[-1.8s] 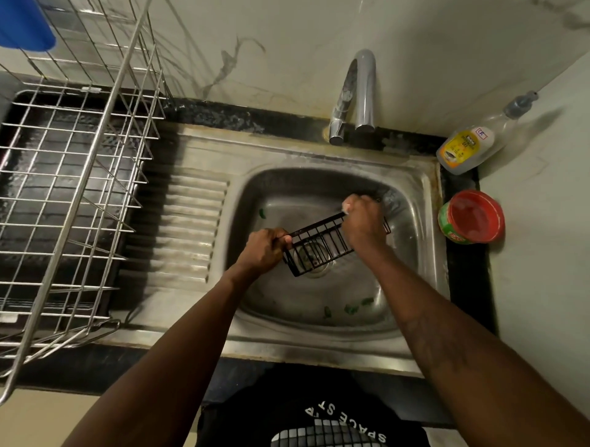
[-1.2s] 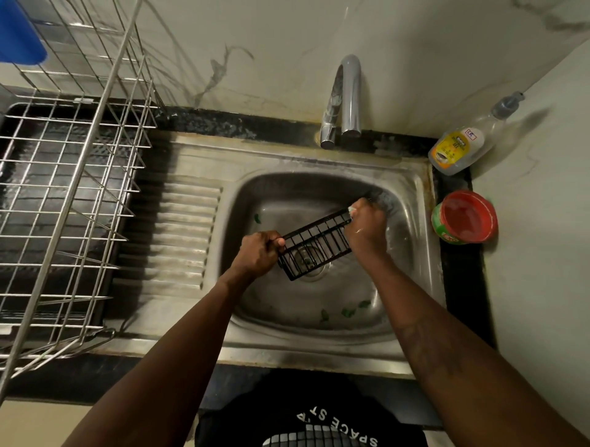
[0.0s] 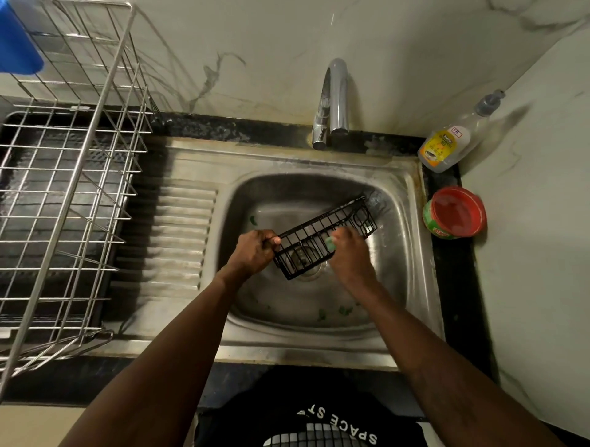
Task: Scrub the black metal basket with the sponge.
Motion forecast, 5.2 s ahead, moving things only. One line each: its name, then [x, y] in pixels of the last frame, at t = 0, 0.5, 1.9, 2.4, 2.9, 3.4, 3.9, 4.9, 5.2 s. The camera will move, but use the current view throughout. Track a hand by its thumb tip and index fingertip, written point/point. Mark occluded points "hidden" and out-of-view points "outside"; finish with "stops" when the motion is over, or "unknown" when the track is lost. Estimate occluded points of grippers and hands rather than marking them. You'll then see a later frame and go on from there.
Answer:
black wire basket: [324, 237] [331, 233] [308, 246] [305, 248] [314, 243] [309, 241] [304, 245] [299, 247] [307, 250]
small green sponge: [331, 243] [306, 244] [306, 225] [306, 222] [284, 233] [280, 249] [283, 265] [294, 230] [326, 233]
left hand: [274, 239]/[276, 250] [276, 238]/[279, 246] [270, 221]/[273, 227] [268, 220]/[276, 225] [270, 218]/[273, 221] [270, 214]/[273, 218] [266, 215]/[261, 223] [276, 213]/[275, 220] [278, 214]/[272, 224]
right hand: [346, 247]/[338, 237] [316, 246]/[308, 240] [307, 224]/[309, 220] [321, 222]/[314, 216] [294, 238]/[284, 231] [296, 259]/[285, 250] [295, 277]/[283, 267] [301, 231]/[295, 227] [331, 236]/[323, 232]

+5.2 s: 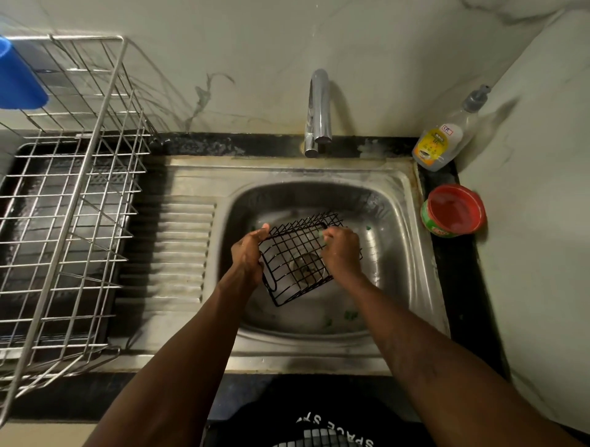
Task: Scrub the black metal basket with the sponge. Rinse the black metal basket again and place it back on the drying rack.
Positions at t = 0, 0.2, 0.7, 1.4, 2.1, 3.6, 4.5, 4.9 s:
black wire basket: [306, 257] [302, 257] [320, 240] [329, 248] [340, 252] [317, 249] [309, 252] [311, 255]
small green sponge: [325, 239] [331, 232] [350, 210] [451, 203] stops
left hand: [274, 223]/[270, 233] [272, 219]/[271, 227] [303, 201]/[298, 203] [338, 202]/[336, 197] [338, 188]/[334, 191] [301, 215]/[300, 221] [285, 220]/[287, 226] [283, 227]/[284, 235]
right hand: [330, 242]/[322, 238] [308, 245]/[304, 242] [358, 221]/[359, 216] [456, 210]/[455, 201] [378, 197]/[373, 192] [315, 224]/[306, 221] [318, 229]/[302, 221] [314, 225]/[311, 227]

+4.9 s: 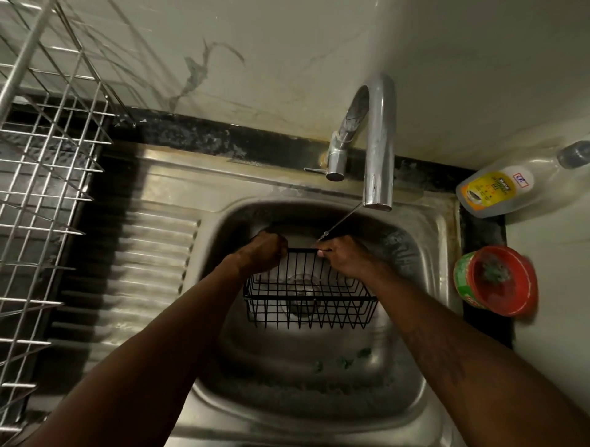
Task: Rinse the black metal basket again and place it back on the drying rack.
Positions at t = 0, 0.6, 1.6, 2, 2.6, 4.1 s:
black wire basket: [310, 288] [292, 288] [297, 312] [299, 321] [313, 314] [329, 309]
left hand: [281, 250]/[281, 258] [259, 254]/[258, 252] [297, 255]/[297, 261] [294, 262]/[291, 273] [283, 258]/[279, 267] [290, 251]/[289, 256]
right hand: [319, 252]/[314, 253] [329, 251]/[328, 252] [311, 247]/[305, 242] [308, 248]/[305, 253] [317, 247]/[319, 257] [316, 237]/[311, 238]

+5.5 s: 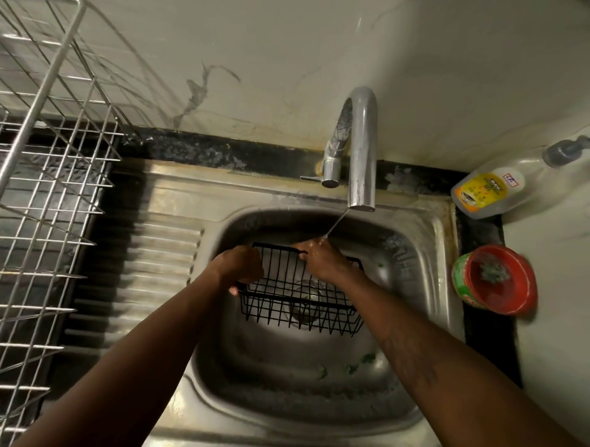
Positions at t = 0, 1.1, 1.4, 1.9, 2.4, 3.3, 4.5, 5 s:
black wire basket: [301, 289] [294, 301] [302, 311] [295, 302] [306, 286] [323, 276] [305, 272] [307, 274]
right hand: [306, 257]/[296, 250] [307, 246]/[296, 234] [302, 248]/[305, 233] [331, 248]/[325, 226] [359, 253]/[358, 246] [303, 262]/[296, 259] [325, 253]/[319, 253] [299, 263]/[306, 272]

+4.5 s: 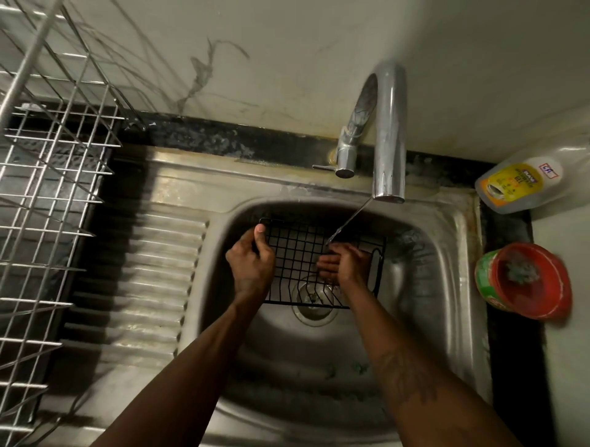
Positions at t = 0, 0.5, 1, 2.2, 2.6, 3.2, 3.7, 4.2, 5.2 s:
black wire basket: [315, 267] [318, 269] [337, 261] [326, 253] [326, 255] [361, 263] [337, 257] [329, 256] [340, 255]
left hand: [257, 227]/[269, 242] [267, 223]/[266, 233] [290, 211]/[291, 218] [281, 190]/[291, 210] [303, 202]/[307, 229] [320, 193]/[345, 219] [304, 187]/[308, 200] [309, 183]/[324, 201] [312, 166]/[310, 211]
right hand: [335, 247]/[330, 247] [309, 257]/[316, 267] [321, 219]/[341, 248] [316, 202]/[316, 222] [334, 202]/[346, 232] [332, 182]/[338, 215] [351, 192]/[354, 218] [331, 192]/[341, 221] [326, 167]/[319, 191]

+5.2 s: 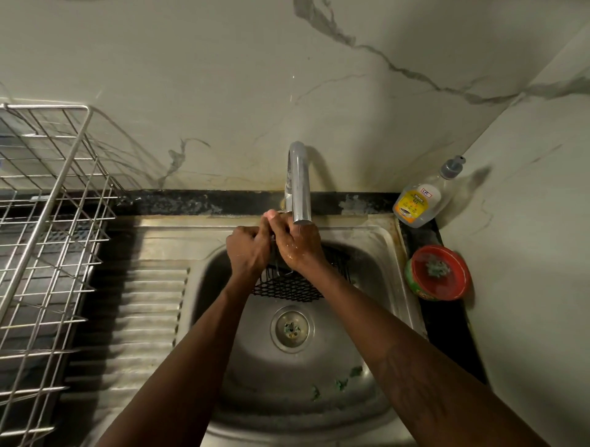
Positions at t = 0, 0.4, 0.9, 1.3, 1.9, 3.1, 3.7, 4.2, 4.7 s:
black wire basket: [295, 276] [292, 275] [286, 277] [283, 279] [287, 276] [283, 285] [274, 287] [278, 284] [283, 288]
left hand: [264, 213]/[268, 245] [277, 223]/[279, 248] [252, 225]/[253, 255] [232, 239]/[243, 252] [261, 242]/[267, 251] [232, 267]/[244, 278] [221, 282]/[229, 284] [221, 268]/[231, 286] [236, 267]/[254, 300]
right hand: [272, 212]/[273, 230] [299, 228]/[295, 254] [292, 235]/[298, 265] [296, 233]/[316, 258] [276, 231]/[288, 252] [274, 241]/[298, 245] [284, 248]/[307, 260] [310, 255]/[331, 266] [313, 250]/[306, 268]

